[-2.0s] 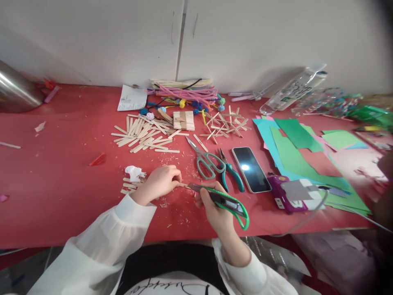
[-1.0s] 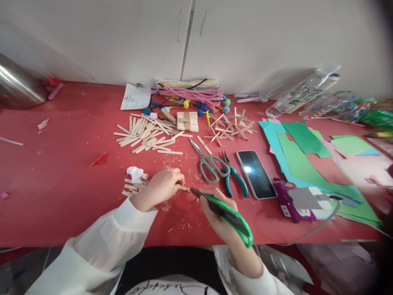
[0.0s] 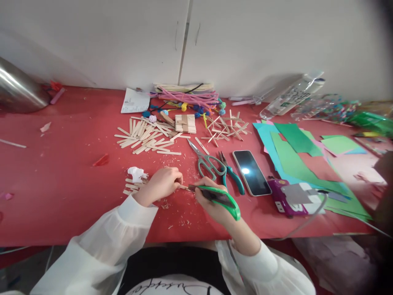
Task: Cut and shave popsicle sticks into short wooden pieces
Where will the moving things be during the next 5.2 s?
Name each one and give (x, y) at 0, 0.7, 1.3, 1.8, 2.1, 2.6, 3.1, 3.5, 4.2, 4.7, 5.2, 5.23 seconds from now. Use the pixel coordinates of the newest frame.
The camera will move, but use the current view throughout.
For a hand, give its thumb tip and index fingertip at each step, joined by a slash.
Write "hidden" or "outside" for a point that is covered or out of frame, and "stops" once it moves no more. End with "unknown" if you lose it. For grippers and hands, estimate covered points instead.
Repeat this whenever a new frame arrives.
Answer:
green utility knife: (218, 198) (238, 217) (235, 223) (227, 220) (225, 217) (217, 216) (219, 209) (223, 209) (207, 222) (219, 211) (216, 218) (216, 218)
left hand: (179, 182)/(179, 188) (178, 208)/(184, 195) (178, 198)/(186, 182) (189, 202)/(191, 177) (190, 195)/(190, 176) stops
right hand: (197, 189)/(195, 192) (215, 208)/(216, 195) (216, 213)/(213, 203) (208, 211)/(207, 199) (204, 202)/(203, 196) (200, 200)/(196, 193) (200, 195)/(197, 193) (204, 195)/(203, 192) (196, 203)/(190, 198) (202, 196)/(201, 195) (199, 203)/(198, 197) (199, 202)/(197, 197)

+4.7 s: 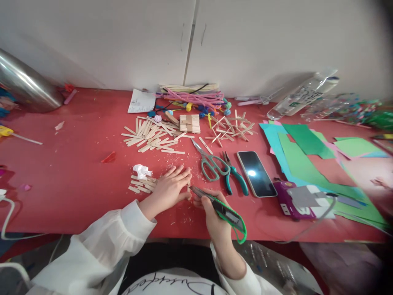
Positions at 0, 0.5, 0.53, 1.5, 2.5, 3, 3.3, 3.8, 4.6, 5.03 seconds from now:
green utility knife: (222, 210) (218, 217) (218, 216) (214, 219) (212, 221) (218, 207) (222, 209) (205, 221) (232, 220) (219, 218)
right hand: (204, 194)/(204, 193) (202, 200)/(200, 195) (202, 200)/(200, 195) (201, 201)/(196, 196) (199, 200)/(194, 195) (199, 193)/(197, 192) (204, 193)/(204, 192) (197, 203)/(192, 198) (208, 199)/(209, 195) (203, 202)/(201, 195)

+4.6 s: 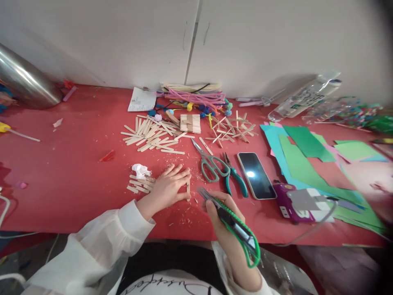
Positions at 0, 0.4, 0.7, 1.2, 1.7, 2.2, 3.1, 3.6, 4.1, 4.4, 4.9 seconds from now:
green utility knife: (232, 222) (218, 220) (216, 220) (210, 221) (229, 228) (244, 232) (217, 152) (219, 155) (217, 156) (222, 155) (218, 157)
wooden popsicle stick: (188, 189) (189, 190) (189, 190) (189, 190) (189, 189) (189, 188) (193, 158) (196, 157) (195, 158) (193, 161) (195, 158)
left hand: (191, 196)/(192, 176) (195, 200)/(193, 178) (194, 200)/(193, 178) (192, 198)/(193, 179) (192, 201)/(192, 178) (182, 184)/(181, 186) (193, 153)/(194, 161) (199, 158)/(195, 162) (196, 157)/(188, 165) (191, 153)/(188, 162) (195, 158)/(187, 165)
right hand: (208, 201)/(209, 197) (202, 204)/(200, 196) (201, 203)/(198, 196) (198, 203)/(192, 196) (212, 207)/(211, 201) (224, 211)/(223, 203) (200, 148)/(199, 154) (203, 148)/(204, 156) (199, 152)/(201, 158) (205, 148)/(205, 156) (200, 153)/(200, 159)

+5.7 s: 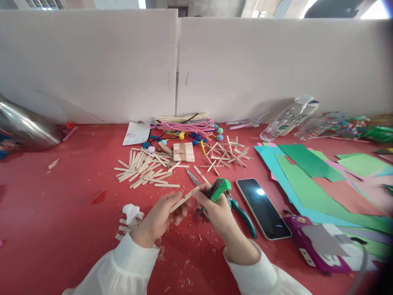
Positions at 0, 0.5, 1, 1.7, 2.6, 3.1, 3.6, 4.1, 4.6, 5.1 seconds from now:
green utility knife: (214, 194) (222, 201) (201, 202) (180, 199) (192, 201) (188, 202) stops
wooden popsicle stick: (184, 199) (177, 186) (169, 178) (170, 178) (166, 177) (172, 180) (168, 176) (170, 179) (170, 182) (167, 179)
left hand: (182, 192)/(186, 205) (176, 189)/(177, 189) (171, 185)/(170, 186) (176, 187)/(172, 193) (163, 184)/(160, 185) (164, 185)/(165, 190) (164, 183)/(165, 190) (163, 185)/(167, 189) (162, 188)/(168, 191) (162, 182)/(166, 190)
right hand: (193, 190)/(195, 196) (199, 190)/(199, 190) (187, 225)/(199, 176) (188, 196)/(181, 181) (188, 204)/(185, 196) (187, 206)/(186, 208) (188, 207)/(185, 203) (188, 208)/(183, 203) (191, 207)/(186, 198) (187, 207)/(182, 205)

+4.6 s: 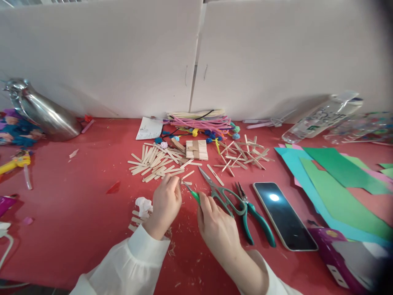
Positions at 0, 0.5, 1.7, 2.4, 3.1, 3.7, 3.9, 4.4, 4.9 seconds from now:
green utility knife: (200, 201) (201, 202) (206, 205) (200, 199) (204, 197) stops
left hand: (175, 183)/(181, 187) (175, 178)/(180, 186) (176, 183)/(173, 194) (180, 183)/(176, 190) (184, 186)/(178, 193) (181, 180)/(178, 191) stops
right hand: (204, 206)/(199, 195) (202, 206)/(196, 202) (204, 206)/(195, 199) (203, 201)/(199, 193) (206, 196)/(202, 188) (200, 198)/(197, 195) (202, 197)/(199, 193) (203, 196)/(201, 189) (202, 197)/(201, 190)

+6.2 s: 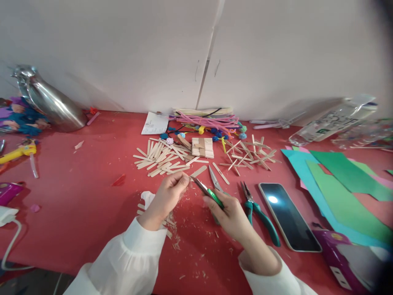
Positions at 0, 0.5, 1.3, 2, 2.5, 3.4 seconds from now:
left hand: (189, 175)/(184, 188) (187, 177)/(182, 186) (191, 183)/(186, 186) stops
right hand: (205, 196)/(214, 209) (210, 198)/(207, 191) (209, 194)/(207, 193) (211, 194)/(207, 196) (205, 195)/(205, 191) (207, 195)/(204, 193)

